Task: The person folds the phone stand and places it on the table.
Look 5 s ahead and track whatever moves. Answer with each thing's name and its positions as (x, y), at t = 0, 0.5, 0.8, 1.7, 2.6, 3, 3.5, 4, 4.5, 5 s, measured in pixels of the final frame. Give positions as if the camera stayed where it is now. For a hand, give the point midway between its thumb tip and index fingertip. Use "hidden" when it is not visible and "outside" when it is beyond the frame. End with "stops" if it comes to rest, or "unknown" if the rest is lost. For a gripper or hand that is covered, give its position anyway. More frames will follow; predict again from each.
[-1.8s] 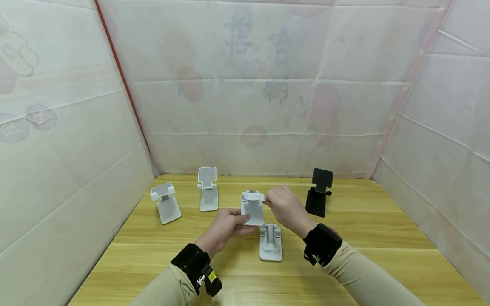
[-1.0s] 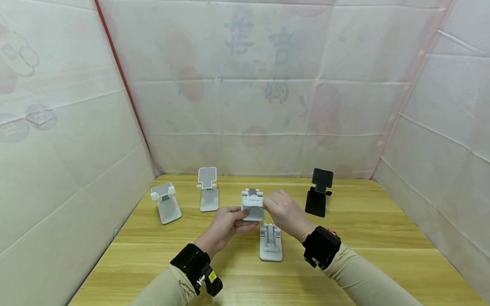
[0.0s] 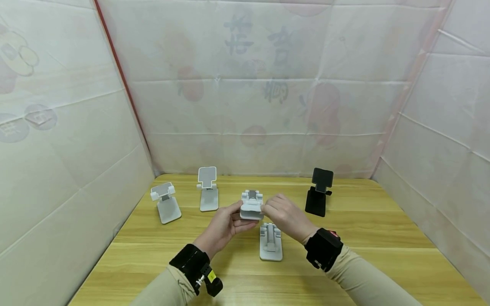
white folding phone stand: (252, 206) (250, 203) (250, 202) (250, 205) (235, 223) (229, 230) (225, 234) stops
left hand: (244, 205) (243, 208) (243, 207) (243, 212) (227, 229) (219, 235) (215, 239) (215, 239) (208, 247) (206, 237)
right hand: (260, 215) (256, 217) (257, 217) (255, 225) (287, 207) (300, 205) (312, 198) (326, 190) stops

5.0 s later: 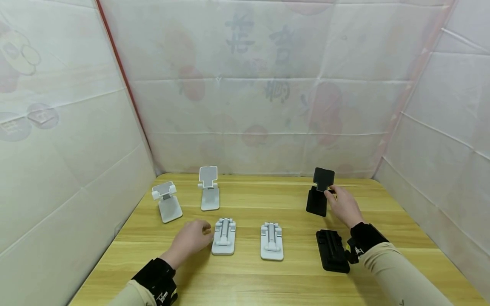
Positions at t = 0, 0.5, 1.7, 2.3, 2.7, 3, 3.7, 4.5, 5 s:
black folding phone stand: (320, 192) (320, 191) (322, 194) (317, 198) (317, 199) (316, 199) (314, 197) (310, 195) (307, 194)
right hand: (327, 190) (326, 191) (329, 198) (325, 197) (325, 189) (327, 185) (323, 189) (318, 194) (315, 198)

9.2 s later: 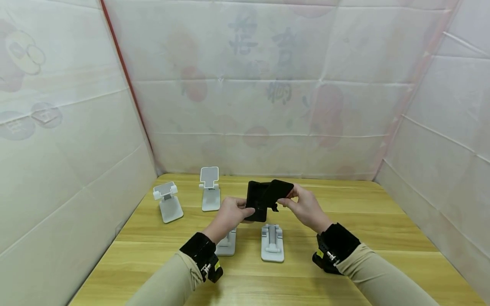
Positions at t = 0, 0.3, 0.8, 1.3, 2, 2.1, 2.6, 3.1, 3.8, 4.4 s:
black folding phone stand: (264, 199) (265, 199) (265, 200) (266, 200) (264, 199) (262, 199) (255, 197) stops
right hand: (279, 203) (279, 201) (281, 198) (283, 197) (281, 196) (278, 196) (275, 194) (277, 192) (275, 201) (272, 207)

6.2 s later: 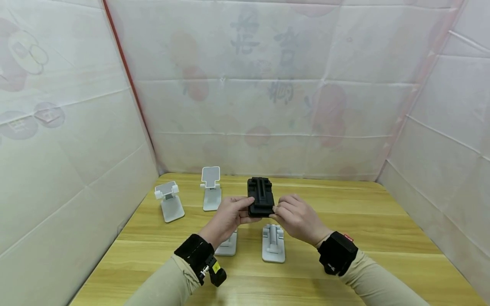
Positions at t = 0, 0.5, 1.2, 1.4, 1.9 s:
right hand: (270, 216) (272, 208) (271, 212) (271, 212) (272, 206)

